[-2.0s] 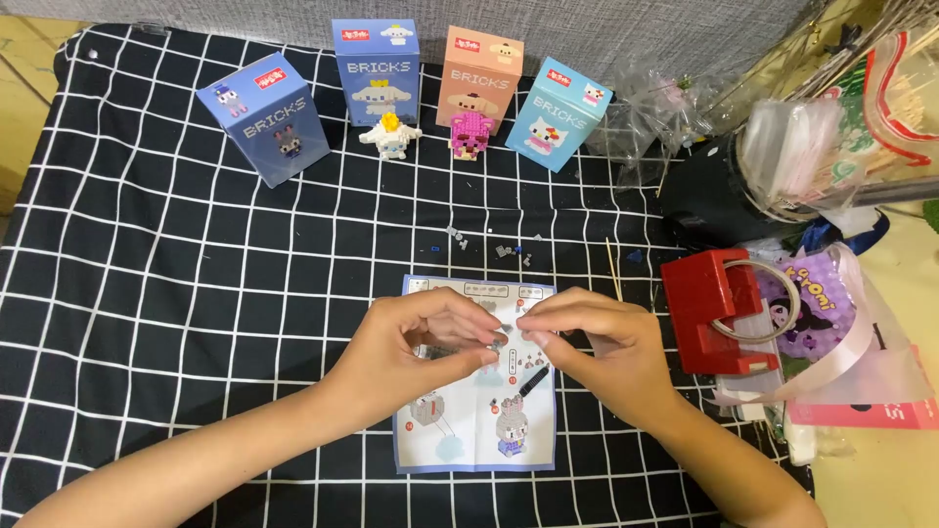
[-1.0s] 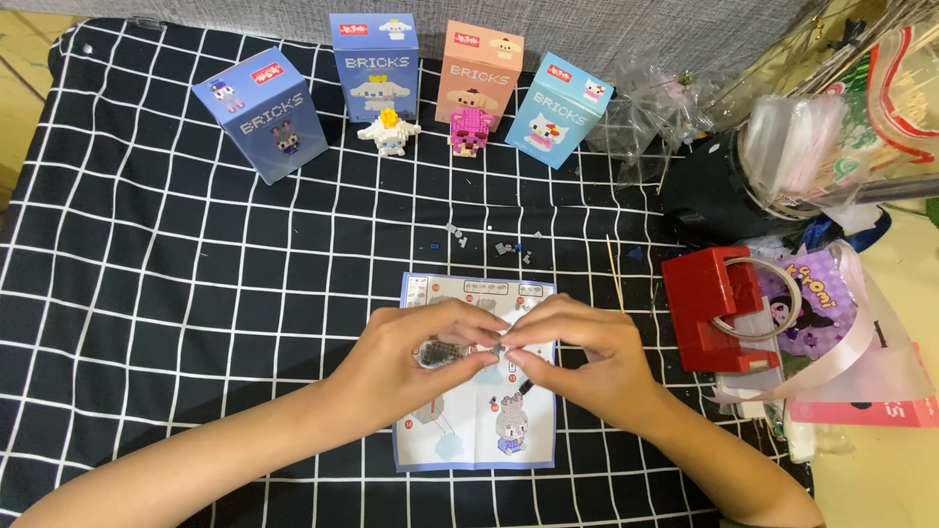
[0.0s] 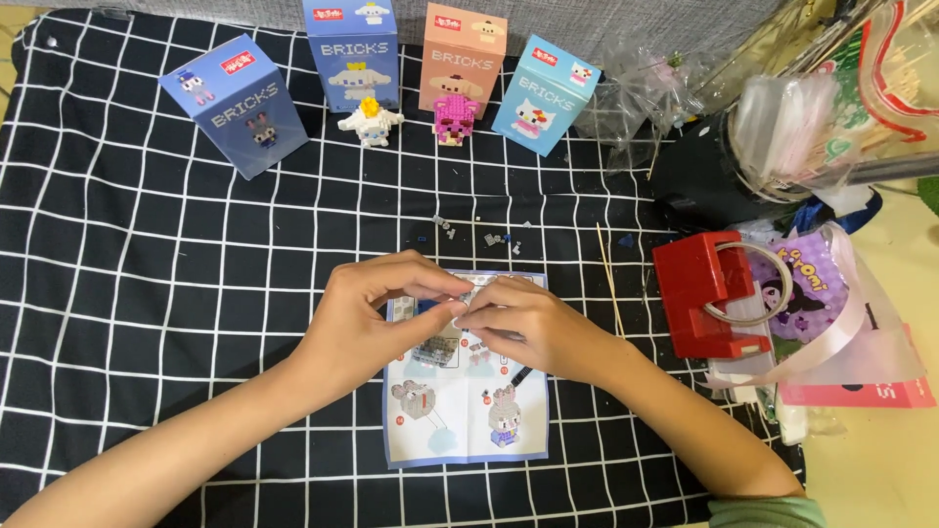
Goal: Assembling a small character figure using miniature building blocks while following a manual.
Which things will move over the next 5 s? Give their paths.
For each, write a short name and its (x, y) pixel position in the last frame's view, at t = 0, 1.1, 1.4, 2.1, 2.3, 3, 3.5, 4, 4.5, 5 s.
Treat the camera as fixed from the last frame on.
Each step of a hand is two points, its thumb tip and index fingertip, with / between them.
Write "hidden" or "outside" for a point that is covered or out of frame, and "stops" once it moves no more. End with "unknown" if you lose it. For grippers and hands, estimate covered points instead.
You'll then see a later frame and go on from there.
small gray brick piece: (465, 299) (478, 317) (484, 333) (483, 334) (485, 334) (486, 336) (483, 329) (482, 322) (475, 333) (469, 344)
left hand: (459, 311)/(473, 288) (470, 332)/(483, 301) (473, 346)/(489, 307) (476, 346)/(490, 309) (476, 346)/(489, 314) (475, 349)/(487, 325) (478, 345)/(483, 299) (480, 342)/(486, 300) (446, 327)/(454, 307) (462, 359)/(467, 339)
right hand: (473, 333)/(456, 325) (501, 329)/(499, 319) (494, 337)/(486, 324) (493, 337)/(489, 332) (496, 334)/(487, 324) (491, 339)/(485, 329) (492, 328)/(484, 324) (493, 324)/(481, 320) (504, 318)/(498, 314) (484, 362)/(470, 353)

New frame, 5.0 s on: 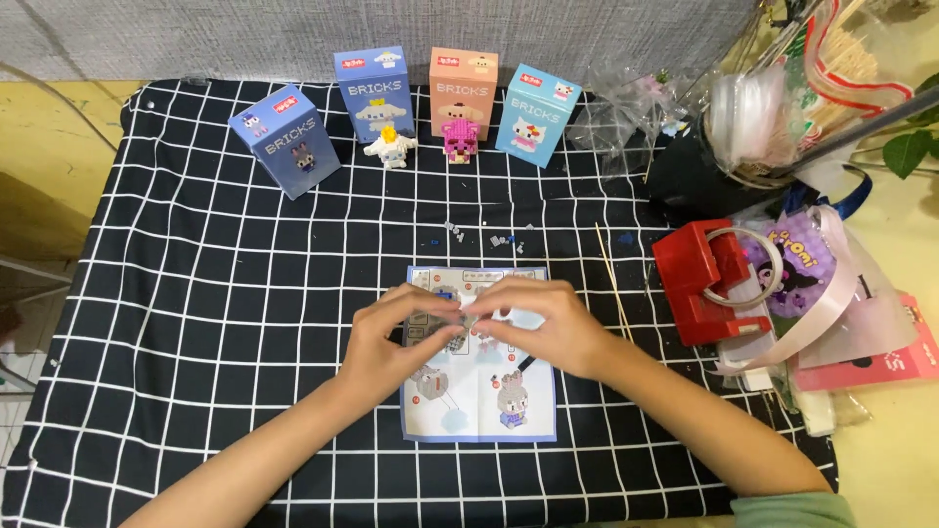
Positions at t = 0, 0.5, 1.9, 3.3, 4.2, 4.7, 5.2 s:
gray brick bunny head with pink ears: (445, 336) (445, 336) (387, 285) (349, 318) (421, 407) (429, 358) (427, 352)
paper instruction sheet: (478, 355) (478, 355) (478, 355) (385, 281) (469, 337) (480, 341) (477, 325)
small gray brick piece: (468, 320) hidden (508, 315) stops
left hand: (458, 327)/(460, 306) (460, 350)/(449, 304) (368, 259)/(377, 250) (341, 302)/(348, 311) (414, 381)/(432, 378) (428, 335)/(438, 313) (427, 332)/(439, 311)
right hand: (477, 328)/(464, 319) (469, 342)/(458, 329) (502, 273)/(497, 266) (423, 222)/(414, 217) (523, 369)/(510, 368) (515, 335)/(509, 338) (543, 287)/(536, 275)

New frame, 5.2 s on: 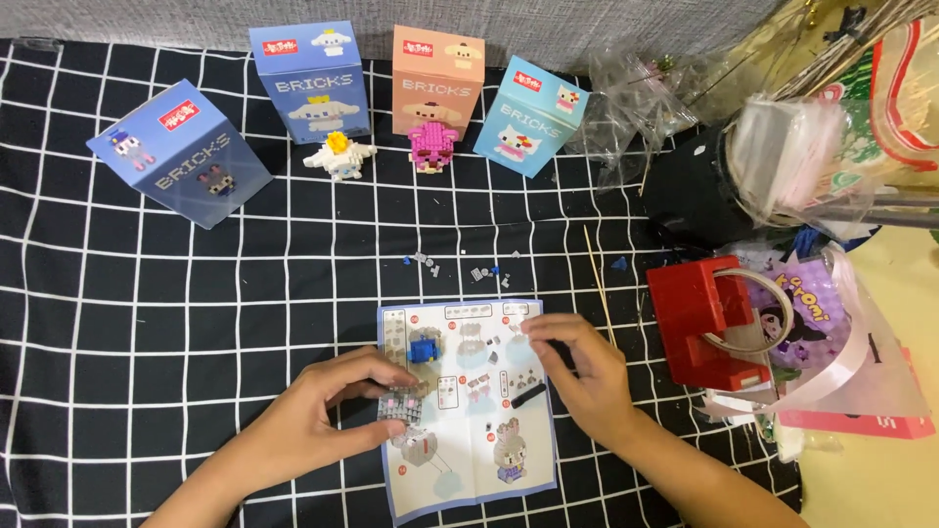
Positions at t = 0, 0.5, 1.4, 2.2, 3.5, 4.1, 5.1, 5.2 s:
gray brick bunny head with pink ears: (399, 409) (399, 408) (400, 405) (399, 404) (398, 399) stops
left hand: (405, 426)/(418, 392) (401, 428)/(417, 392) (400, 424)/(418, 389) (400, 425)/(415, 389) (400, 419)/(416, 389) stops
right hand: (539, 348)/(532, 335) (531, 347)/(523, 336) (521, 355)/(500, 342) (514, 371)/(510, 367) (518, 367)/(509, 355) (495, 384)/(489, 379) (508, 381)/(489, 376) (507, 381)/(488, 380)

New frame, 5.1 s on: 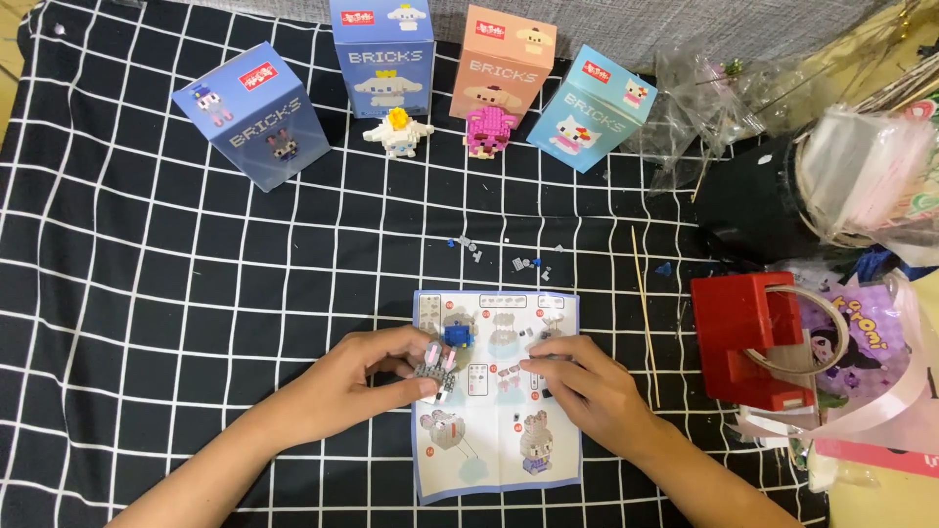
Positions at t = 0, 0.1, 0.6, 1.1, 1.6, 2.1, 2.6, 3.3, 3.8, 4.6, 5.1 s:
gray brick bunny head with pink ears: (439, 368) (439, 369) (438, 369) (439, 370) (451, 393) (441, 402) stops
small gray brick piece: hidden hidden hidden hidden (487, 369) (453, 368) (455, 375) (450, 369) (452, 372) (456, 377) (458, 380)
left hand: (437, 388)/(448, 376) (435, 391)/(448, 374) (435, 391)/(450, 371) (437, 389)/(452, 372) (451, 406)/(455, 393) (434, 406)/(454, 393) (436, 415)/(459, 390) (436, 416)/(457, 390) (429, 400)/(464, 388) (428, 397)/(467, 375) (436, 402)/(453, 388)
right hand: (545, 373)/(527, 366) (544, 373)/(525, 370) (541, 375)/(523, 372) (530, 380)/(520, 375) (499, 378)/(490, 355) (473, 384)/(451, 364) (476, 389)/(456, 364) (473, 391)/(452, 358) (477, 387)/(456, 369) (480, 392)/(452, 383) (482, 397)/(464, 385)

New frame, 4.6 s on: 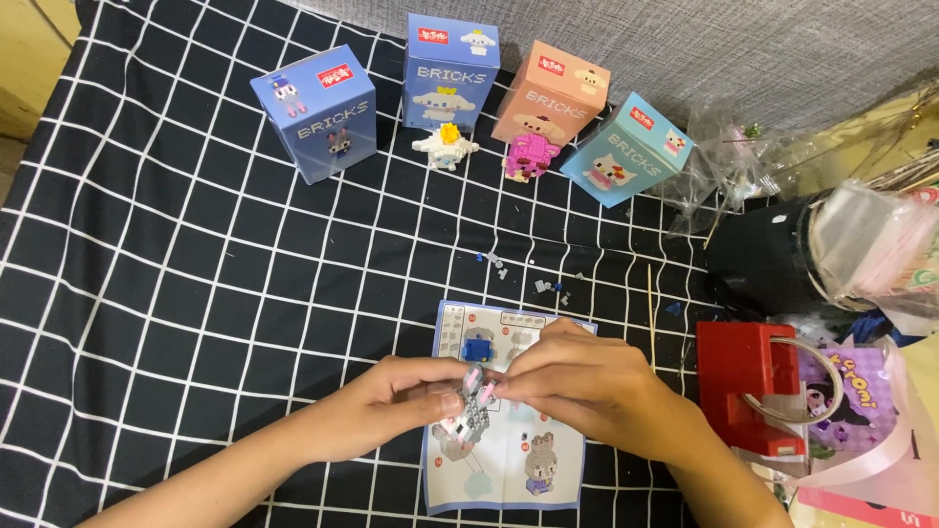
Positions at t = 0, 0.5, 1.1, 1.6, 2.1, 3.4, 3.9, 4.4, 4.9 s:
gray brick bunny head with pink ears: (468, 412) (472, 406) (471, 403) (473, 400) (470, 399) (460, 385) (465, 388) (458, 382) (439, 345)
left hand: (459, 403)/(493, 387) (469, 409)/(485, 397) (466, 411)/(489, 387) (463, 423)/(481, 396) (456, 418)/(475, 392) (462, 405)/(473, 362) (466, 402)/(481, 368) (454, 395)/(465, 366) (434, 349)/(451, 339)
right hand: (517, 403)/(495, 392) (520, 409)/(504, 395) (516, 404)/(499, 389) (521, 422)/(522, 408) (506, 431)/(510, 405) (497, 386)/(497, 337) (497, 391)/(486, 338) (538, 361)/(526, 324) (572, 351)/(560, 353)

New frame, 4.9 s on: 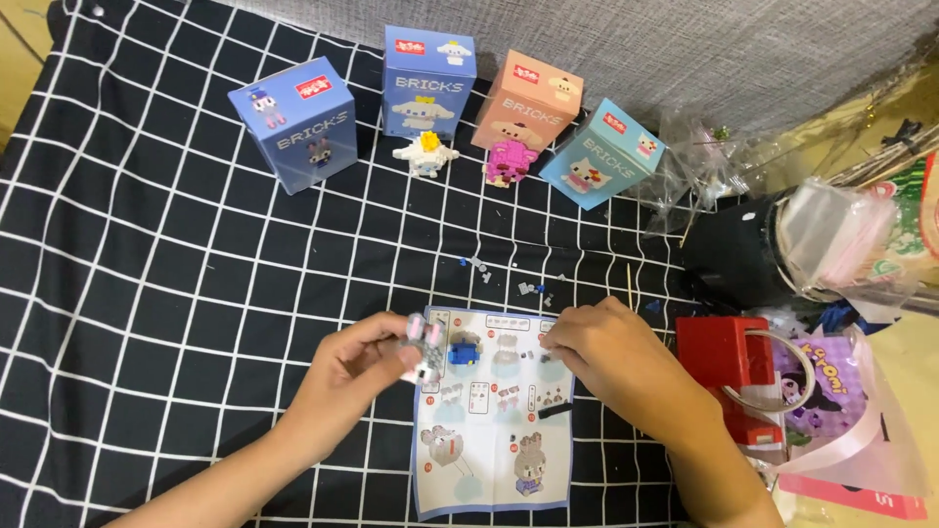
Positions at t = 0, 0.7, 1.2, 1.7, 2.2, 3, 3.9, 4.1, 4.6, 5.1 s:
gray brick bunny head with pink ears: (424, 349) (424, 349) (446, 383) (454, 403) (451, 403) (448, 389) (439, 368) (436, 367) (439, 375) (445, 395)
small gray brick piece: hidden hidden (536, 360) (485, 391) (482, 399) hidden hidden hidden hidden hidden
left hand: (418, 353)/(435, 342) (428, 363)/(443, 333) (446, 419)/(452, 361) (452, 446)/(455, 391) (453, 443)/(456, 389) (452, 432)/(455, 374) (443, 397)/(442, 357) (432, 383)/(438, 350) (438, 391)/(449, 354) (434, 409)/(460, 374)
right hand: (555, 350)/(544, 353) (553, 350)/(543, 341) (545, 366)/(531, 351) (495, 402)/(479, 382) (488, 414)/(481, 399) (482, 402)/(475, 347) (465, 372)/(463, 323) (485, 358)/(472, 312) (475, 402)/(485, 334) (466, 433)/(478, 383)

